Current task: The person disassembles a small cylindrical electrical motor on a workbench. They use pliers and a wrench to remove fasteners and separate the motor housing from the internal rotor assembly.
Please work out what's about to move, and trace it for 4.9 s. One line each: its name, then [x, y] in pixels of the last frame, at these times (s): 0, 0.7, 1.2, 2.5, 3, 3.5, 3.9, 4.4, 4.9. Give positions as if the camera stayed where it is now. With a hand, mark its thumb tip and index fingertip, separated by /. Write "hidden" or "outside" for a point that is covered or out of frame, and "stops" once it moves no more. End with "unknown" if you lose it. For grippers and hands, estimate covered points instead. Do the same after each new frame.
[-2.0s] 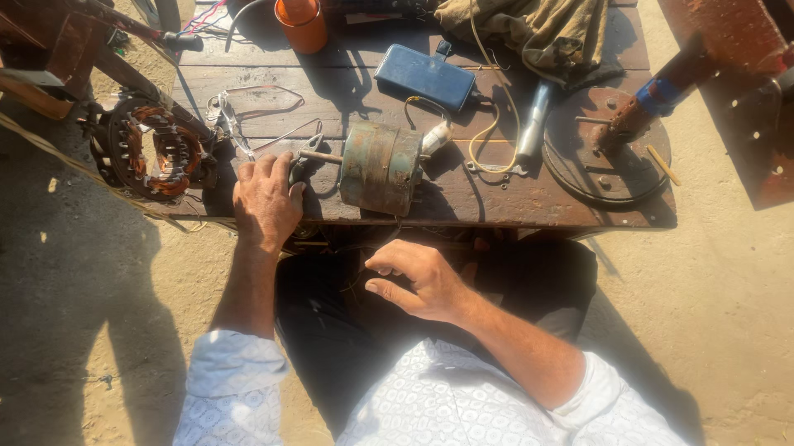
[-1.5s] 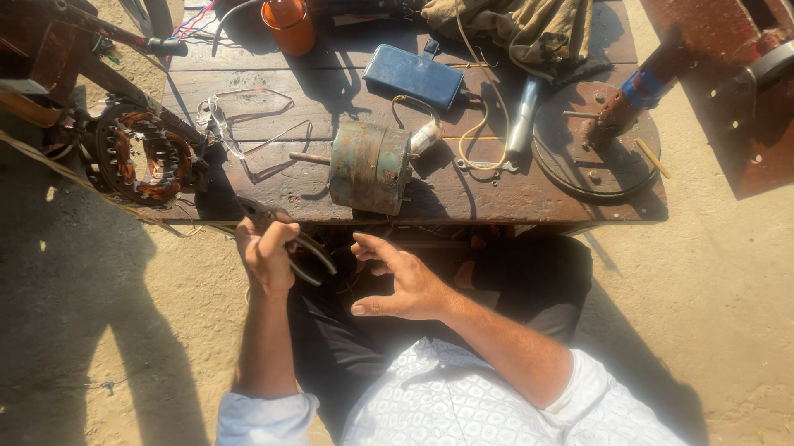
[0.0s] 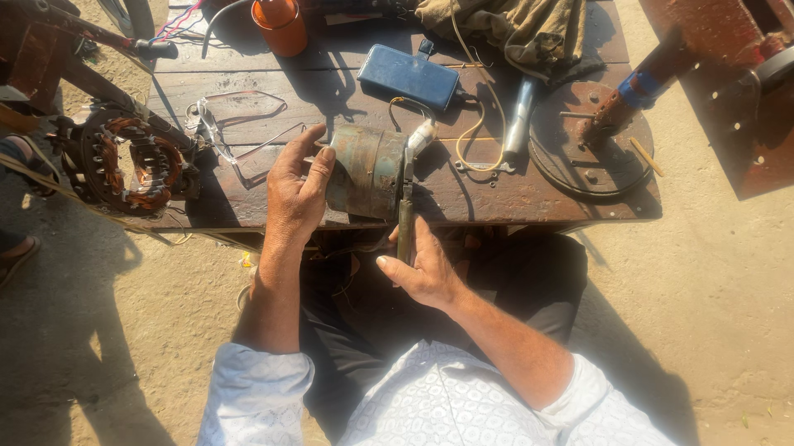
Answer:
green cylindrical motor: [366, 172] [368, 168] [368, 168] [368, 168] [368, 168] [374, 164] [372, 168] [359, 182] [356, 188]
dark-handled pliers: [406, 213] [444, 182] [543, 149] [539, 168] stops
small silver wrench: [484, 167] [484, 167] [484, 167] [484, 167] [484, 167] [484, 167] [484, 167] [484, 140] [469, 139]
long thin motor bolts: hidden hidden [316, 228] [451, 232] [517, 169] [499, 186] [511, 177] [505, 197] [505, 197]
yellowish charging cable: [484, 129] [484, 129] [484, 129] [484, 129] [484, 129] [484, 129] [484, 129] [469, 135] [463, 136]
left hand: [331, 153]/[321, 129] [214, 132]/[240, 144] [309, 180]/[317, 170] [439, 221]/[439, 212] [409, 226]/[322, 194] [408, 195]/[362, 125] [387, 210]/[354, 136] [374, 226]/[316, 161] [374, 231]/[309, 167]
right hand: [380, 269]/[391, 246] [425, 230]/[433, 208] [528, 183]/[547, 174] [444, 248]/[442, 235] [507, 178]/[520, 158] [493, 192]/[501, 181] [497, 170]/[506, 166] [489, 148]/[481, 129] [478, 147]/[478, 130]

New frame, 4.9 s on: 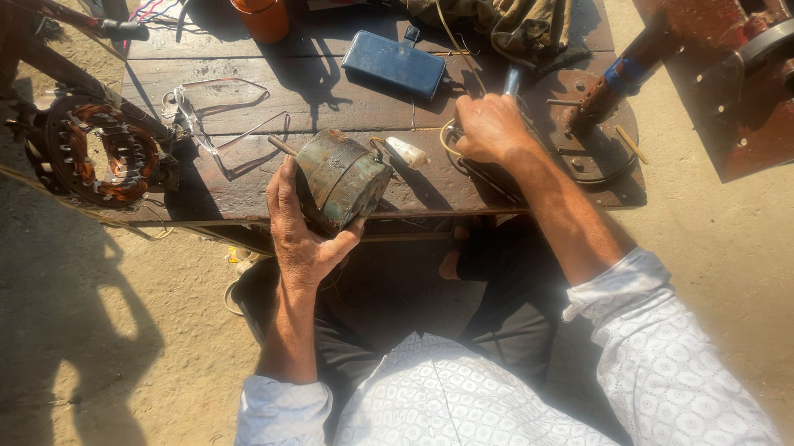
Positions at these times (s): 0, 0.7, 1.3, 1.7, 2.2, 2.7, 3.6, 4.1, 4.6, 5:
green cylindrical motor: [341, 181] [342, 180] [325, 150] [320, 171] [317, 182] stops
small silver wrench: [455, 130] [457, 83] [437, 122] [419, 158] [385, 187] [341, 223] [354, 173] [358, 181] [359, 189] [355, 164]
yellowish charging cable: [452, 128] [468, 91] [466, 115] stops
left hand: [360, 225]/[291, 159] [360, 219]/[293, 161] [340, 183]/[274, 133] [359, 207]/[277, 185] [351, 229]/[241, 160] [362, 199]/[270, 164] [348, 215]/[282, 146] [353, 219]/[297, 150] [354, 221]/[308, 156] [353, 220]/[306, 154]
right hand: [466, 139]/[467, 121] [481, 81]/[472, 81] [535, 90]/[528, 79] [405, 192]/[415, 141] [368, 161]/[367, 147] [372, 208]/[377, 204] [381, 172]/[375, 171] [377, 174]/[371, 177] [378, 179]/[378, 184] [380, 165]/[383, 160]

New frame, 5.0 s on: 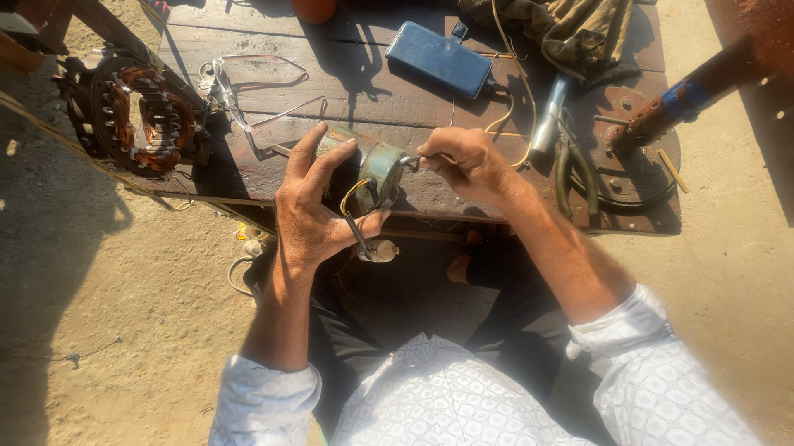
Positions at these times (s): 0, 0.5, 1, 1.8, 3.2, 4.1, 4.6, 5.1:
small silver wrench: [416, 161] [411, 161] [404, 173] [411, 156] [411, 187] [433, 134] [420, 190] [437, 140]
right hand: [419, 163]/[423, 158] [409, 178]/[421, 180] [419, 200]/[391, 208] [433, 157]/[423, 154] [415, 236]/[406, 228] [435, 114]/[433, 115] [418, 221]/[427, 201] [454, 131]/[458, 119]

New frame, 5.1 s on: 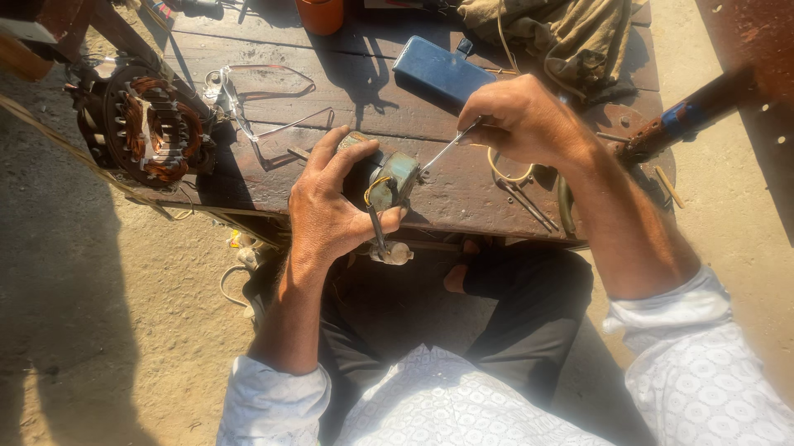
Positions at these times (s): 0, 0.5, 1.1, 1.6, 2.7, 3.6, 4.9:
green cylindrical motor: [378, 176] [381, 172] [368, 163] [387, 139] [385, 153] stops
dark-handled pliers: [566, 201] [566, 201] [566, 201] [566, 201] [592, 167] [682, 64] [522, 64]
small silver wrench: [447, 147] [412, 197] [414, 161] [444, 138] [446, 148] hidden [443, 178]
left hand: [399, 218]/[372, 146] [409, 212]/[372, 144] [406, 181]/[354, 137] [446, 178]/[382, 133] [573, 201]/[588, 193] [627, 127]/[641, 96] [510, 86]/[543, 72]
right hand: [464, 139]/[468, 128] [405, 243]/[418, 235] [411, 203]/[403, 175] [448, 185]/[435, 164] [422, 189]/[434, 180] [421, 186]/[432, 184] [432, 181]/[436, 165]

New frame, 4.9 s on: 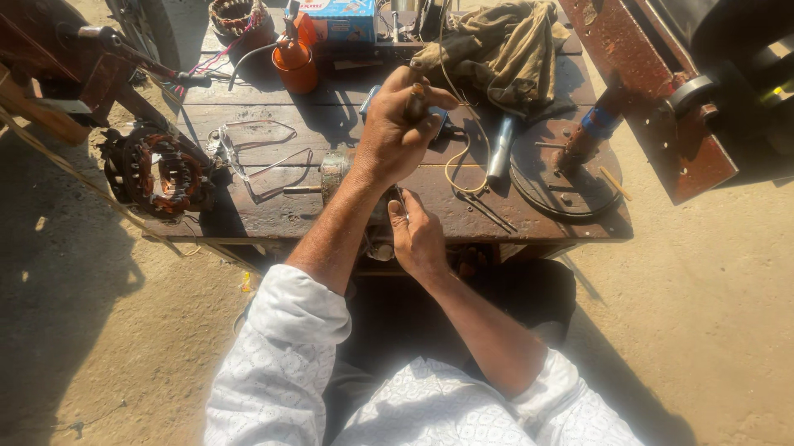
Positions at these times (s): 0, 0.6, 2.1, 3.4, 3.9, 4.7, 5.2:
dark-handled pliers: [418, 103] [263, 138] [283, 102] [286, 97] [289, 99] [289, 105] [293, 111]
small silver wrench: [402, 202] [394, 202] [394, 201] [368, 184] [406, 156] [394, 137] [393, 145]
left hand: [427, 120]/[448, 106] [279, 137]/[281, 88] [309, 85]/[283, 71] [314, 79]/[293, 57] [315, 84]/[296, 66] [315, 98]/[296, 75] [321, 103]/[302, 84]
right hand: [390, 204]/[397, 193] [385, 209]/[386, 203] [383, 213]/[388, 204] [376, 190]/[382, 183] [406, 144]/[407, 144] [384, 109]/[390, 139] [383, 127]/[392, 148]

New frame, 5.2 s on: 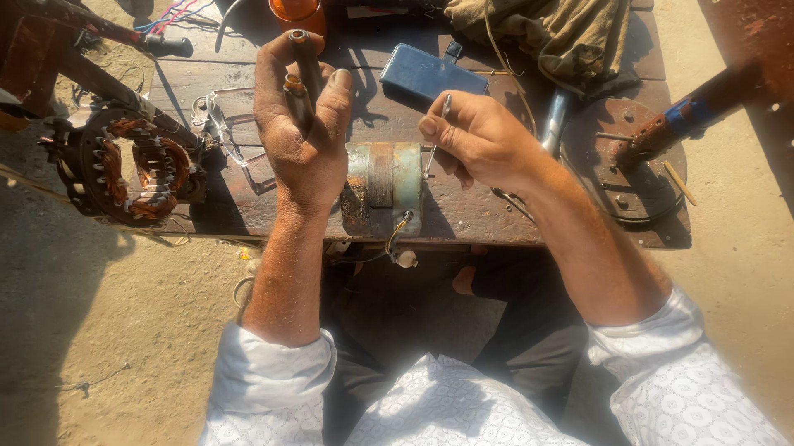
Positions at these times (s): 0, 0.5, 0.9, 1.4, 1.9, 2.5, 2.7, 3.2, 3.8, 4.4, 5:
dark-handled pliers: [304, 89] [312, 80] [307, 86] [302, 88] [296, 83] [297, 86] [295, 79] [299, 80] [295, 78] [302, 106] [299, 105]
small silver wrench: [437, 139] [427, 196] [436, 196] [437, 172] [427, 178] [435, 167] [442, 145] [434, 204] [430, 187] [441, 171] [449, 211]
left hand: [344, 80]/[318, 51] [343, 92]/[321, 43] [343, 95]/[321, 45] [338, 106]/[320, 54] [331, 98]/[309, 47] [332, 101]/[311, 49] [331, 98]/[309, 47] [334, 101]/[312, 45] [329, 92]/[310, 42] [334, 123]/[314, 66] [327, 122]/[310, 57]
right hand: [427, 116]/[432, 139] [417, 202]/[431, 193] [446, 236]/[442, 227] [443, 163]/[442, 159] [398, 243]/[423, 218] [441, 163]/[434, 157] [451, 118]/[452, 120] [430, 232]/[442, 210] [451, 228]/[464, 230] [456, 152]/[447, 145] [451, 248]/[467, 235]

